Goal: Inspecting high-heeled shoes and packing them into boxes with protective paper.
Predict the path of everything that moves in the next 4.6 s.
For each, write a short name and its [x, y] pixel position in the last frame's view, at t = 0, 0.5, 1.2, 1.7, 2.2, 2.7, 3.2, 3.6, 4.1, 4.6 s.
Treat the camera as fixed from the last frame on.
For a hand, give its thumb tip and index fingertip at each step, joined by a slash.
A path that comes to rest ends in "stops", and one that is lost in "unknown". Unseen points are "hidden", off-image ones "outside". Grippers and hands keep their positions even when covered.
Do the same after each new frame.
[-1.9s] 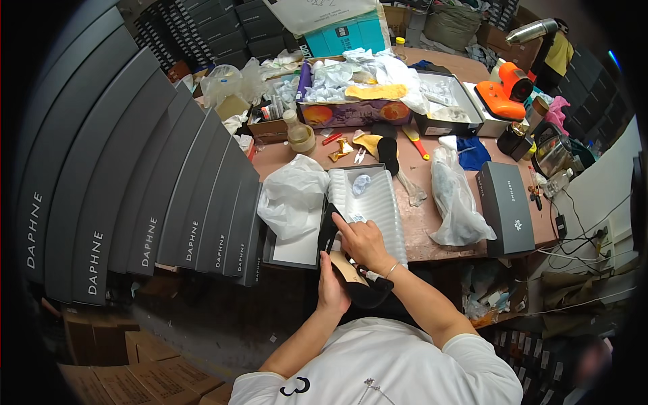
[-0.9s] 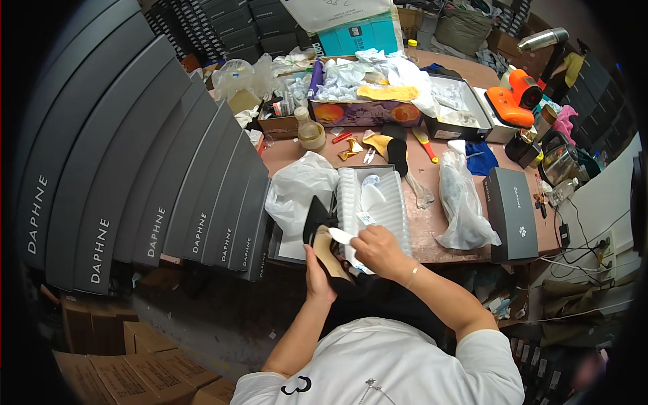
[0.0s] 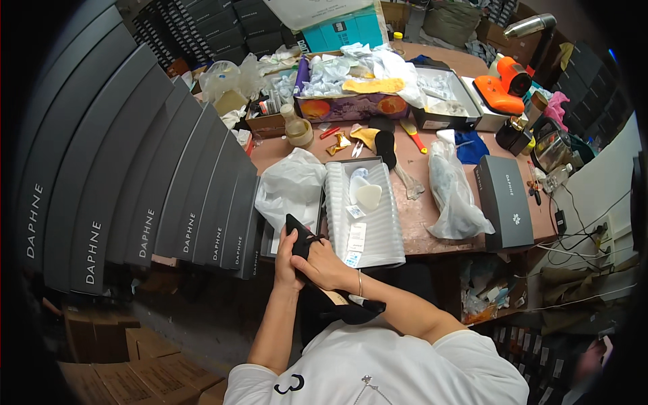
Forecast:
black high-heeled shoe: [322, 278] [317, 255] [328, 265] [333, 273] [324, 286] [324, 242] [325, 255] [323, 253] [337, 248] [336, 263]
white foam toe pad: [369, 196] [369, 196] [369, 196] [369, 196] [369, 196] [352, 211] [317, 235] [313, 234] hidden hidden
translucent plastic toe shaper: [357, 188] [357, 188] [357, 188] [357, 188] [357, 188] [357, 188] [357, 188] [351, 212] [341, 245] [331, 246]
left hand: [294, 230]/[301, 223] [295, 219]/[305, 210] [302, 225]/[307, 212] [300, 232]/[314, 223] [305, 275]/[324, 267] [306, 236]/[328, 230] [320, 248]/[329, 248] [315, 247]/[328, 248] [325, 244]/[334, 239] [328, 251]/[336, 247]
right hand: [294, 258]/[297, 256] [343, 257]/[331, 255] [317, 254]/[313, 237] [303, 259]/[307, 254] [377, 211]/[380, 191] [365, 225]/[368, 218] [368, 186]/[373, 178] [370, 203]/[365, 185] [349, 255]/[341, 231] [350, 256]/[341, 243]

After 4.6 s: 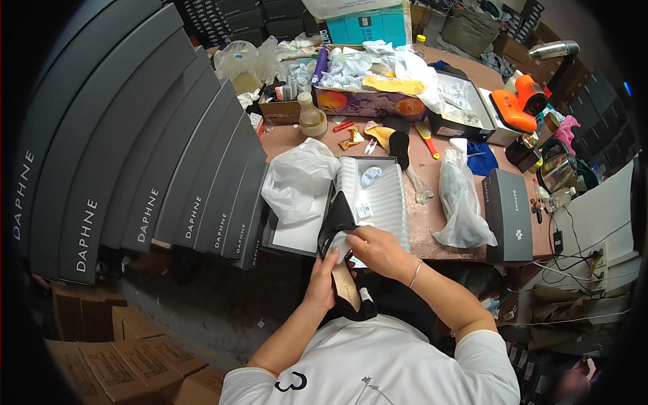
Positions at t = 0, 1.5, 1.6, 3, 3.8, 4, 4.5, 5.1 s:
black high-heeled shoe: [341, 261] [327, 228] [310, 204] hidden [290, 186] stops
black high-heeled shoe: hidden hidden hidden [408, 194] [368, 256] [359, 276] [354, 261] [332, 252]
translucent white shoe bag: [461, 199] [461, 199] [461, 199] [307, 201] [386, 183] stops
crumpled tissue wad: [371, 176] [325, 216] [308, 195] hidden [291, 175] stops
left hand: [335, 249]/[342, 244] [325, 234]/[329, 228] [296, 208]/[290, 199] [242, 203]/[258, 187] [358, 269]/[351, 251] [354, 256]/[358, 243] [322, 238]/[353, 234] [306, 237]/[336, 234]
right hand: [356, 255]/[348, 241] [358, 237]/[367, 196] [399, 222]/[417, 181] [438, 208]/[441, 205] [395, 236]/[388, 227] [376, 239]/[371, 234] [349, 240]/[357, 235] [347, 248]/[354, 242]

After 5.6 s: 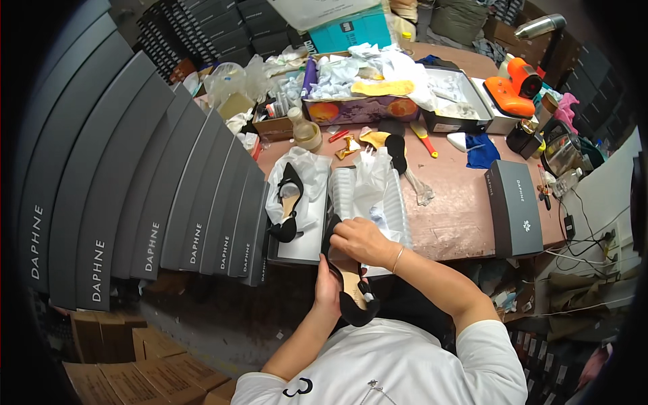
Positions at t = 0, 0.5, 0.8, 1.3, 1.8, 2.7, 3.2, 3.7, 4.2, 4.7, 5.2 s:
black high-heeled shoe: [349, 275] [344, 270] [328, 260] [326, 256] [320, 246] [334, 266] [331, 265] [342, 279] [339, 273] [348, 274] [335, 247]
white foam toe pad: hidden hidden [321, 245] [353, 241] [385, 235] stops
translucent plastic toe shaper: [331, 248] [335, 251] [346, 251] [364, 250] [382, 249] [382, 249] [382, 249] [382, 249] [382, 249] [382, 249] hidden
left hand: [317, 252]/[349, 249] [313, 251]/[341, 243] [299, 246]/[328, 238] [298, 243]/[326, 240] [298, 247]/[322, 237] [318, 219]/[324, 216] [310, 220]/[320, 221] [316, 229]/[321, 223] [318, 228]/[324, 221] [308, 229]/[318, 223] [298, 213]/[323, 217]
right hand: [342, 249]/[341, 243] [352, 254]/[353, 250] [362, 239]/[362, 233] [377, 237]/[372, 220] [299, 249]/[315, 258] [343, 290]/[341, 280] [317, 278]/[326, 253] [313, 272]/[322, 240] [331, 292]/[334, 265] [310, 263]/[324, 255] [379, 235]/[362, 235]

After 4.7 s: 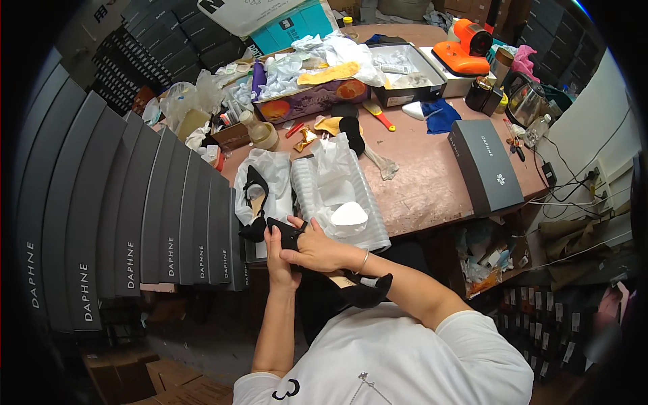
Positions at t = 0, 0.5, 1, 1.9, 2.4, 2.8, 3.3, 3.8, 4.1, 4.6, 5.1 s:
black high-heeled shoe: [322, 261] [303, 237] [310, 226] [315, 249] [319, 261] [312, 265] [336, 282] [316, 253] [321, 255] [332, 261] [341, 211]
crumpled tissue wad: hidden hidden hidden hidden hidden hidden [342, 197] [329, 238] [308, 235] [322, 240] [336, 192]
white foam toe pad: [348, 214] [348, 214] [348, 214] [316, 238] [306, 244] [300, 244] hidden hidden hidden hidden hidden
translucent plastic toe shaper: [348, 227] hidden hidden [318, 243] [307, 249] [301, 247] [302, 240] [303, 233] hidden hidden hidden
left hand: [273, 225]/[282, 217] [263, 212]/[288, 211] [267, 208]/[286, 204] [289, 253]/[316, 235] [303, 252]/[320, 247] [305, 250]/[324, 250] [306, 254]/[328, 248] [290, 241]/[318, 236] [297, 243]/[326, 238] [310, 246]/[342, 249] [253, 227]/[236, 215]
right hand: [280, 257]/[297, 248] [338, 215]/[324, 219] [342, 236]/[322, 219] [320, 247]/[323, 247] [320, 265]/[315, 251] [347, 201]/[342, 190] [313, 246]/[296, 215] [333, 240]/[328, 220] [318, 249]/[317, 234] [332, 244]/[327, 233] [346, 193]/[340, 172]

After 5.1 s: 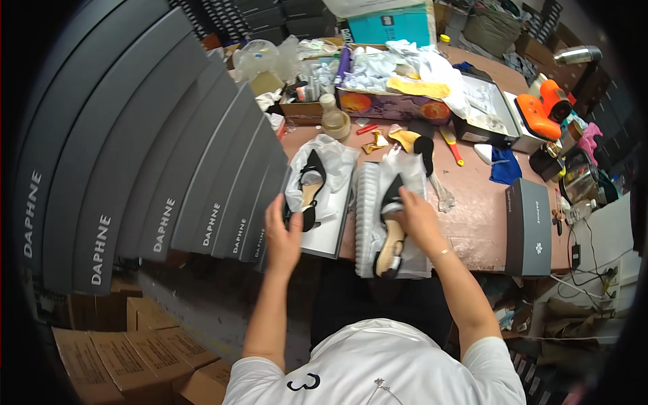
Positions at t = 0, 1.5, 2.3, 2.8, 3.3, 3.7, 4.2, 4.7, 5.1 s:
black high-heeled shoe: [309, 188] [362, 257] [362, 274] [368, 276] [367, 265] [363, 237] [359, 221] [352, 255] [347, 275]
black high-heeled shoe: [391, 229] [406, 261] [399, 210] stops
black sponge: [424, 154] [424, 154] [424, 154] [424, 154] [424, 154] [420, 147] [433, 130] [381, 213] [369, 231]
crumpled tissue wad: [392, 209] hidden hidden hidden hidden [395, 244] stops
left hand: [301, 218]/[286, 201] [362, 248]/[378, 239] [353, 243]/[371, 248] [361, 251]/[378, 260] [369, 271]/[374, 263] [367, 229]/[372, 230] [361, 210]/[368, 212] [366, 255]/[366, 246] [360, 257]/[362, 256]
right hand: [401, 213]/[403, 191] [420, 250]/[399, 251] [371, 243]/[371, 205] [444, 194]/[428, 204] [388, 224]/[383, 212] [414, 159]/[431, 143] [431, 139]/[431, 126] [407, 232]/[389, 212] [381, 254]/[361, 238]

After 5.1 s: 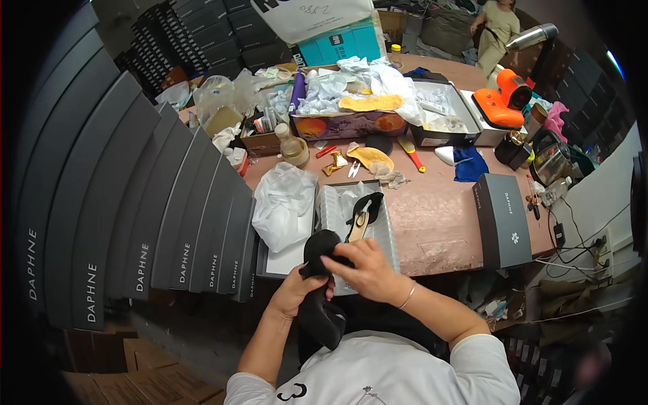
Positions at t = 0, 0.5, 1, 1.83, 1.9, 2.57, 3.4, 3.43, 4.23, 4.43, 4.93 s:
black high-heeled shoe: [320, 294] [278, 241] stops
black high-heeled shoe: [360, 223] [362, 241] [356, 287] [342, 279] [343, 281] [410, 258] [443, 308] [431, 314] [415, 298] [415, 297] [409, 294]
translucent white shoe bag: [344, 206] [344, 206] [344, 206] [344, 206] [344, 206] [355, 230] [367, 217] [370, 216] [370, 236] stops
black sponge: [329, 251] [400, 249] [418, 234] [328, 281] [340, 267] [408, 197] stops
crumpled tissue wad: [363, 259] [363, 259] [361, 310] hidden hidden hidden hidden hidden hidden hidden hidden
left hand: [327, 276]/[330, 275] [357, 227]/[352, 225] [337, 250]/[360, 256] [332, 295]/[323, 260] [330, 296]/[320, 262] [346, 240]/[351, 219] [361, 243]/[354, 247] [359, 250]/[352, 254] [374, 271]/[396, 253] [380, 265]/[392, 251] [372, 258]/[383, 242]
right hand: [347, 271]/[324, 259] [411, 257]/[408, 239] [429, 236]/[425, 219] [372, 258]/[359, 249] [364, 271]/[349, 265] [420, 310]/[396, 266] [475, 355]/[424, 309] [462, 353]/[416, 309] [454, 303]/[405, 283] [456, 300]/[407, 283] [439, 302]/[388, 277]

